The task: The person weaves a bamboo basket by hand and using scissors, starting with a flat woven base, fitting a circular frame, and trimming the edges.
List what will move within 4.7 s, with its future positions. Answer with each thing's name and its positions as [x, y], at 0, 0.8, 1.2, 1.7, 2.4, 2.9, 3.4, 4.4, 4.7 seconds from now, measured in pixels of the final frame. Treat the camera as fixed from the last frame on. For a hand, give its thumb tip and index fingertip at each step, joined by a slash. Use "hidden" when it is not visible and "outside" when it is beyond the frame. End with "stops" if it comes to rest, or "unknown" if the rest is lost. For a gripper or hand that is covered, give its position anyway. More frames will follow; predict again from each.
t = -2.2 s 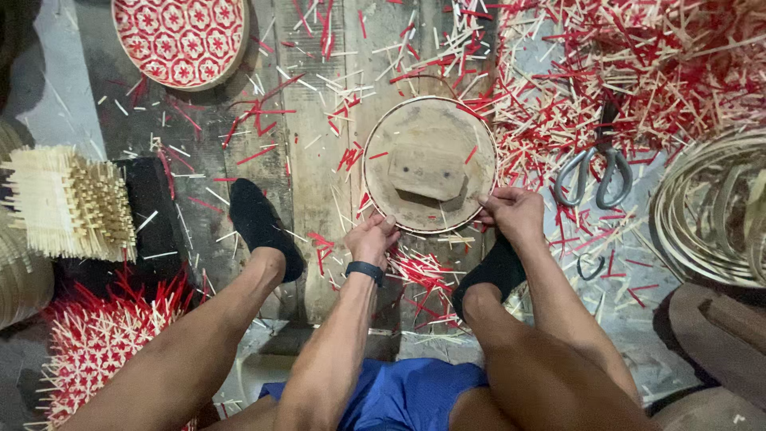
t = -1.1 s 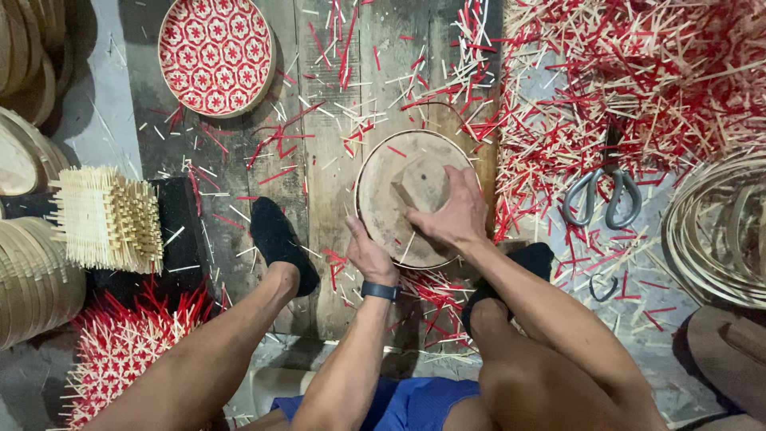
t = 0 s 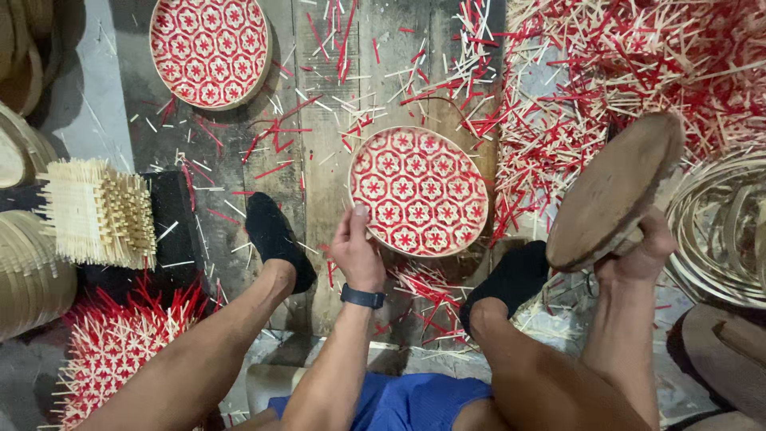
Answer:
round wooden mold with handle: [616, 192] [618, 220] [528, 201] [421, 172] [402, 180] [402, 180] [402, 180] hidden hidden
round red-patterned bamboo basket: [419, 192] outside outside stops
red and cream woven bamboo mat: [126, 353] [126, 353] [126, 353] [126, 353] [134, 364] [137, 407] outside [419, 181] [425, 180]
left hand: [357, 212]/[359, 204] [381, 51]/[389, 46] [452, 161]/[468, 174] [354, 155]/[353, 145] [218, 374]/[174, 374] [225, 382]/[189, 379] outside/[62, 427] [394, 231]/[380, 197] [389, 196]/[357, 164]
right hand: [647, 203]/[627, 169] [644, 227]/[632, 231] [579, 201]/[543, 188] [476, 192]/[468, 206] [485, 175]/[498, 167] unknown

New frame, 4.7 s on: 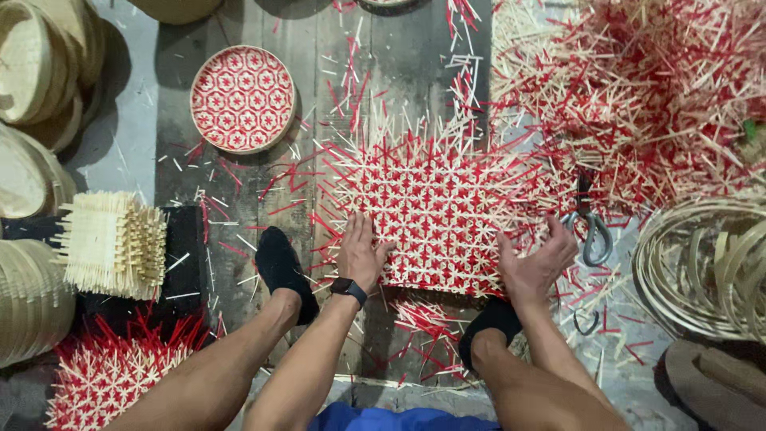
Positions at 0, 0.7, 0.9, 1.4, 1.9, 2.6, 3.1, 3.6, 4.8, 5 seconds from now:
red and cream woven bamboo mat: [433, 215] [416, 214] [415, 218] [433, 228] [461, 250] stops
thin bamboo hoop: hidden hidden hidden hidden outside outside [634, 256] [549, 267] [515, 377] [522, 356]
left hand: [392, 244]/[365, 217] [410, 273]/[395, 284] [415, 284]/[411, 289] [412, 289]/[414, 287] [445, 309]/[445, 310] [483, 359]/[473, 354] [459, 165]/[503, 172] [418, 194]/[453, 216] [414, 205]/[429, 273] [433, 200]/[435, 261]
right hand: [506, 240]/[548, 226] [459, 244]/[479, 221] [456, 244]/[478, 222] [501, 247]/[529, 228] outside outside outside [682, 184]/[643, 208] [436, 312]/[450, 299] [453, 287]/[478, 273]

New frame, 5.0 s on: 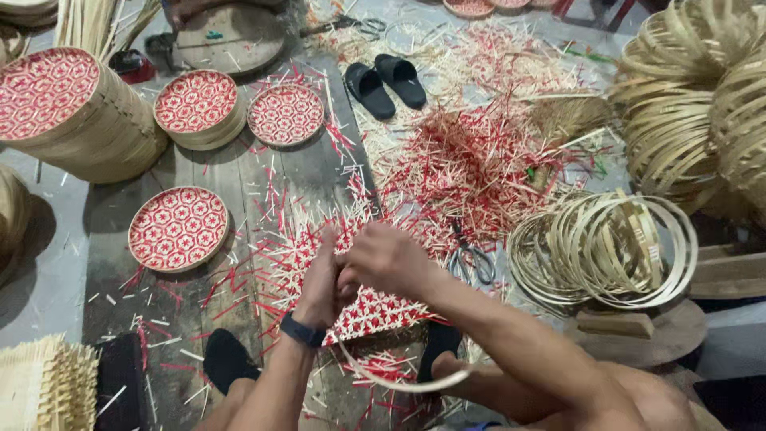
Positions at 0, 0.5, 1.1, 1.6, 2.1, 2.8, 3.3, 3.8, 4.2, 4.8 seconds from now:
red and cream woven bamboo mat: [359, 293] [359, 293] [359, 293] [359, 293] [359, 293] [359, 293] [359, 293] [359, 293] [359, 293] [332, 270]
thin bamboo hoop: [405, 311] [363, 278] [345, 254] [341, 241] [338, 287] [338, 294] [344, 296] [342, 300] [342, 301] [344, 293]
left hand: [321, 232]/[334, 275] [287, 233]/[293, 252] [252, 241]/[255, 267] [255, 255]/[267, 278] [284, 297]/[281, 293] [291, 317]/[286, 310] [295, 317]/[287, 312] [295, 323]/[290, 318] [292, 319]/[288, 318] [327, 250]/[325, 249]
right hand: [344, 273]/[355, 256] [419, 206]/[408, 233] [419, 203]/[431, 231] [414, 203]/[416, 232] [384, 269]/[384, 257] [381, 278]/[383, 271] [387, 277]/[390, 272] [389, 282]/[390, 279] [383, 280]/[384, 276] [324, 350]/[314, 319]

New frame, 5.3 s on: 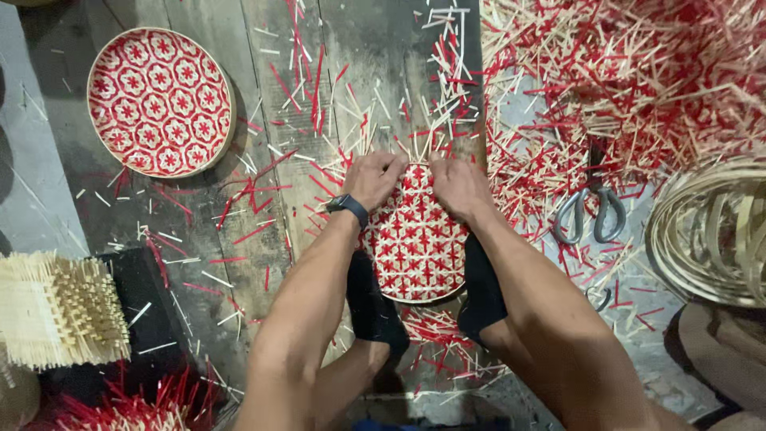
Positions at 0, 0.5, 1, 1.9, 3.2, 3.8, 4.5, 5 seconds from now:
round wooden mold with handle: hidden hidden [411, 240] [409, 245] [419, 241] [419, 248] [419, 254] [419, 259]
red and cream woven bamboo mat: [415, 233] [414, 239] [422, 253] [415, 251] [427, 245] [427, 252] [428, 259] [425, 264]
thin bamboo hoop: [415, 233] [410, 232] [411, 240] [409, 245] [419, 241] [419, 248] [419, 254] [417, 259]
large grey-handled scissors: [592, 195] [592, 195] [581, 200] [575, 274] [491, 203] [474, 203] [486, 208] [475, 205]
left hand: [403, 159]/[398, 164] [424, 196]/[388, 171] [395, 297]/[405, 279] [440, 259]/[421, 216] [453, 251]/[421, 215] [437, 280]/[433, 229] [447, 253]/[384, 219] [438, 280]/[405, 213]
right hand: [434, 154]/[441, 181] [618, 164]/[622, 179] [555, 231]/[576, 224] [555, 280]/[565, 286] [499, 209]/[515, 195] [490, 206]/[506, 197] [495, 208]/[511, 193] [481, 217]/[503, 195]

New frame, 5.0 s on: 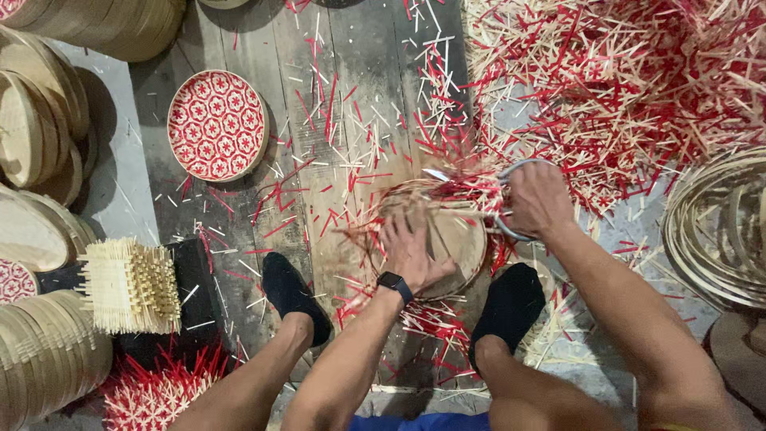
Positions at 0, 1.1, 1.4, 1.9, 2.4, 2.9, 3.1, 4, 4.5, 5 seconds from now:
round wooden mold with handle: [433, 243] [426, 245] [418, 237] [421, 237] [420, 236] [423, 241] [425, 241] [428, 245] [427, 243] [437, 246]
large grey-handled scissors: [491, 194] [487, 201] [488, 195] [497, 205] [514, 212] [509, 209] [501, 209] [489, 206] [591, 174] [587, 184]
left hand: [453, 265]/[419, 199] [437, 270]/[427, 214] [449, 225]/[385, 217] [453, 239]/[418, 211] [451, 238]/[414, 210] [454, 258]/[433, 220] [452, 271]/[439, 228] [455, 275]/[449, 237] [451, 268]/[440, 225] [435, 186]/[430, 184]
right hand: [502, 208]/[525, 185] [510, 204]/[517, 191] [516, 201]/[520, 186] [516, 209]/[524, 195] [533, 213]/[534, 210] [530, 199]/[535, 196] [521, 197]/[524, 192] [504, 196]/[507, 183] [560, 188]/[606, 188] [490, 236]/[495, 234]

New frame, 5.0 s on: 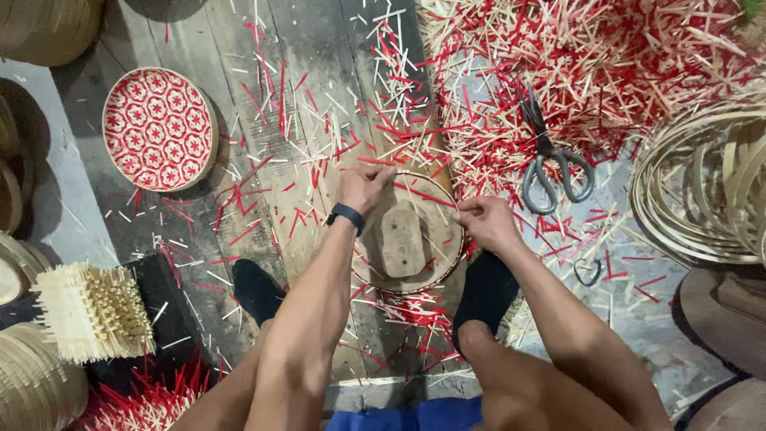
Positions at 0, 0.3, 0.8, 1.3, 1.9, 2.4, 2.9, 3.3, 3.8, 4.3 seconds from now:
round wooden mold with handle: [405, 232] [405, 232] [405, 232] [396, 229] [399, 212] [399, 209] [380, 203] [399, 204] [480, 206] [528, 217]
red and cream woven bamboo mat: [405, 232] [406, 232] [400, 228] [396, 229] [399, 212] [399, 209] [372, 192] [384, 195] [326, 214] [355, 203]
thin bamboo hoop: [405, 232] [406, 232] [400, 228] [396, 229] [399, 212] [399, 209] [372, 192] [384, 195] [326, 214] [355, 203]
left hand: [393, 171]/[389, 168] [398, 169]/[390, 167] [341, 235]/[339, 232] [340, 240]/[338, 239] [376, 267]/[379, 260] [392, 266]/[376, 252] [340, 259]/[323, 232] [335, 232]/[338, 206] [262, 252]/[275, 230] [342, 257]/[350, 253]
right hand: [454, 216]/[459, 213] [455, 213]/[461, 215] [476, 203]/[478, 197] [446, 222]/[448, 221] [441, 242]/[443, 248] [438, 240]/[448, 247] [386, 220]/[405, 193] [410, 218]/[402, 207] [515, 212]/[477, 197] [558, 231]/[537, 211]

